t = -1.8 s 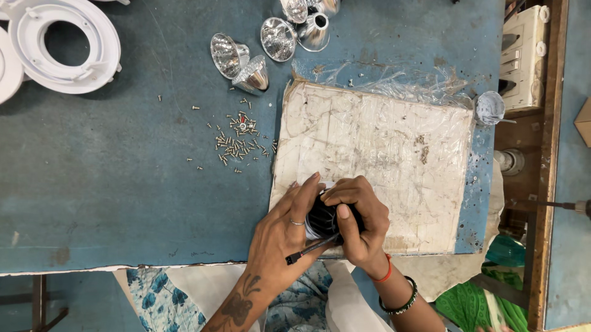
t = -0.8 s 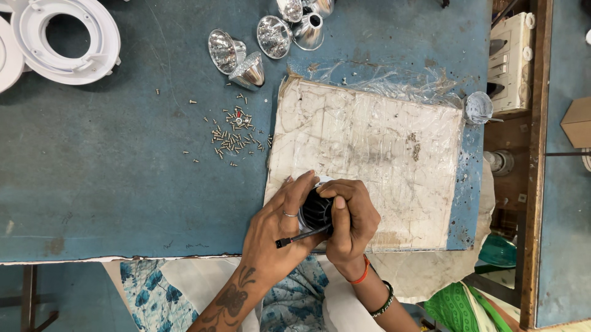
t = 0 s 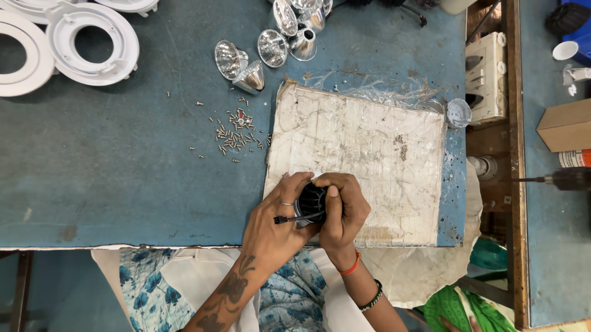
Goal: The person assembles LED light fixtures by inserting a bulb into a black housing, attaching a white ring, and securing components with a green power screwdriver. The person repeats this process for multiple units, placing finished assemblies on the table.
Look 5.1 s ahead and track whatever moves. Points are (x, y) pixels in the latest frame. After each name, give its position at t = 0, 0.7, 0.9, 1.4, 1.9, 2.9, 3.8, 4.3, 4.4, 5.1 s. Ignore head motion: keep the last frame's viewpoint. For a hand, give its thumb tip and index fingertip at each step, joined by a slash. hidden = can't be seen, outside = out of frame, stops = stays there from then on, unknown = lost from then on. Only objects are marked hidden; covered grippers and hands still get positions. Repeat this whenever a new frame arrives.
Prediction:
black finned light housing with white ring: (312, 202) (322, 201) (330, 200) stops
green power screwdriver: (573, 179) (573, 179) (573, 179) outside outside outside outside outside outside outside
small screw: hidden hidden hidden hidden hidden hidden (329, 253) (329, 255) (330, 256) (322, 271)
left hand: (320, 223)/(305, 172) (313, 231)/(310, 168) (272, 216)/(268, 165) (212, 109)/(211, 101) (250, 103)/(249, 98) (248, 148)/(241, 141) (325, 252)/(315, 235) (325, 255)/(315, 237) (325, 256)/(316, 238) (310, 235)/(298, 221)
right hand: (335, 186)/(321, 183) (564, 219)/(570, 213) outside outside outside outside outside/(516, 293) outside/(507, 282) outside/(504, 285) outside/(475, 259)

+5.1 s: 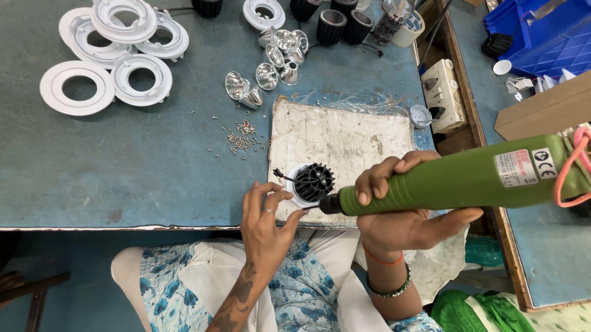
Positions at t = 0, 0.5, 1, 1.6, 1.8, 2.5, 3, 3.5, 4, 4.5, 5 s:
black finned light housing with white ring: (312, 184) (313, 185) (315, 184) (315, 183) (314, 183) (317, 182) (318, 183) (317, 181) (324, 184) (332, 178) (337, 180)
green power screwdriver: (457, 180) (437, 163) (424, 164) (421, 172) (418, 176) (435, 181) (465, 188) (484, 188) (497, 185) (494, 183) (491, 186)
left hand: (300, 211)/(288, 196) (292, 204)/(299, 190) (293, 207)/(302, 190) (295, 208)/(303, 194) (294, 209)/(303, 192) (296, 211)/(306, 194) (303, 217)/(306, 207) (303, 211)/(294, 197) (329, 210)/(313, 154) (339, 207)/(323, 158) (335, 213)/(328, 172)
right hand: (487, 219)/(403, 179) (448, 203)/(387, 153) (422, 205)/(377, 156) (410, 213)/(375, 159) (406, 217)/(374, 161) (434, 223)/(388, 164) (491, 231)/(427, 175) (529, 232)/(452, 182) (540, 222)/(464, 181) (521, 218)/(456, 181) (513, 213)/(455, 183)

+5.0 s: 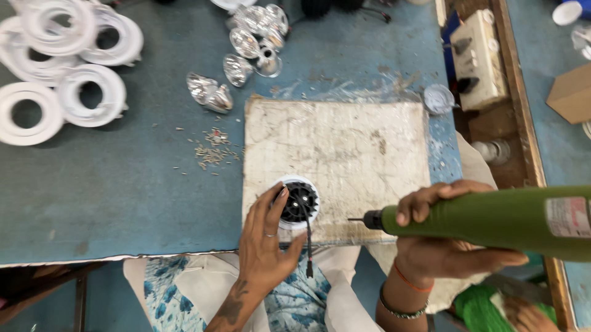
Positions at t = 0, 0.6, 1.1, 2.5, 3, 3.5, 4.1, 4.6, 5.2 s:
black finned light housing with white ring: (297, 202) (282, 215) (282, 215) (282, 215) (282, 215) (282, 215) (272, 213) (273, 208) (266, 201)
green power screwdriver: (494, 219) (487, 219) (497, 224) (500, 254) (502, 275) (503, 272) (473, 252) (464, 251) (427, 242)
small screw: hidden hidden hidden hidden (308, 251) (308, 252) (290, 235) hidden hidden
left hand: (304, 234)/(289, 191) (203, 163)/(204, 156) (212, 153)/(208, 151) (284, 257)/(285, 252) (300, 254)/(290, 245) (301, 257)/(292, 246) (296, 228)/(268, 211) (297, 222)/(271, 202) (293, 218)/(289, 187)
right hand: (518, 268)/(449, 205) (514, 262)/(442, 207) (524, 270)/(445, 210) (531, 313)/(431, 238) outside/(436, 261) outside/(442, 263) (506, 315)/(412, 231) (486, 310)/(408, 223) (428, 301)/(390, 220)

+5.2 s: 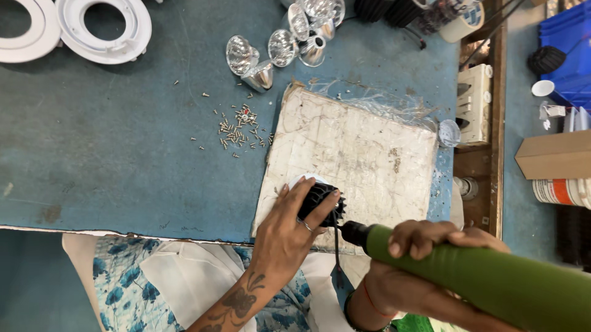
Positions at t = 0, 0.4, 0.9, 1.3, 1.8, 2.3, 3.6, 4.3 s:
black finned light housing with white ring: (319, 203) (317, 201) (323, 207) (330, 214) (298, 200) (299, 205) outside outside
green power screwdriver: (489, 277) (441, 275) (521, 247) outside (582, 260) (585, 263) (466, 220) (502, 232)
left hand: (322, 221)/(335, 191) (306, 219)/(338, 194) (323, 232)/(337, 189) (336, 222)/(344, 182) (265, 189)/(292, 182) (281, 212)/(288, 181) outside outside
right hand: outside/(442, 246) (480, 279)/(456, 265) (544, 304)/(465, 219) outside/(521, 239) (577, 297)/(501, 226) (576, 296)/(505, 227) (520, 227)/(477, 189) (521, 260)/(471, 212)

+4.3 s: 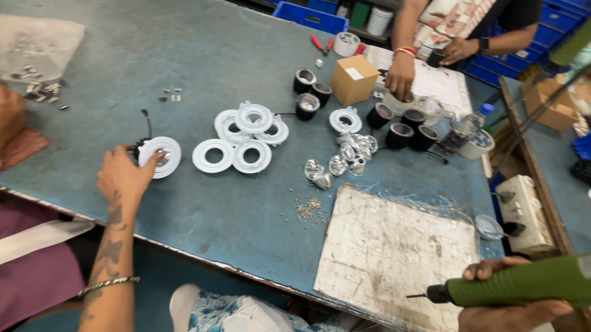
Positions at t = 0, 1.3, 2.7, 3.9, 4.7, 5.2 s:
green power screwdriver: (522, 283) outside stops
black housing with LED and wire: (307, 107) (313, 104) (355, 256) (357, 262) (365, 261) (385, 276)
silver reflector cup: (313, 170) (313, 170) (307, 171) (392, 259) (373, 249) (373, 249)
left hand: (162, 157)/(126, 150) (312, 123)/(311, 105) (357, 277)/(344, 234) (350, 279)/(347, 240) (356, 278)/(346, 243) (259, 271)/(255, 259)
right hand: (560, 318)/(500, 275) (528, 295)/(544, 291) (311, 181)/(299, 163) (384, 275)/(384, 240) (367, 269)/(363, 257) (374, 255)/(378, 245)

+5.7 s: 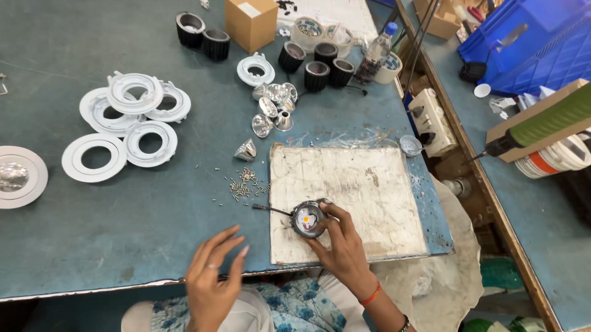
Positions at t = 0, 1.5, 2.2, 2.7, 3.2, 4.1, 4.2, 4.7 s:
left hand: (243, 251)/(238, 238) (304, 241)/(295, 204) (303, 242)/(293, 206) (299, 242)/(285, 210) outside (24, 142)/(26, 140) (3, 147)/(9, 144) outside
right hand: (306, 237)/(319, 228) (312, 239)/(312, 222) (311, 239)/(311, 224) (312, 242)/(306, 221) (321, 252)/(335, 221) (339, 270)/(350, 243) (335, 265)/(343, 241) (294, 265)/(299, 242)

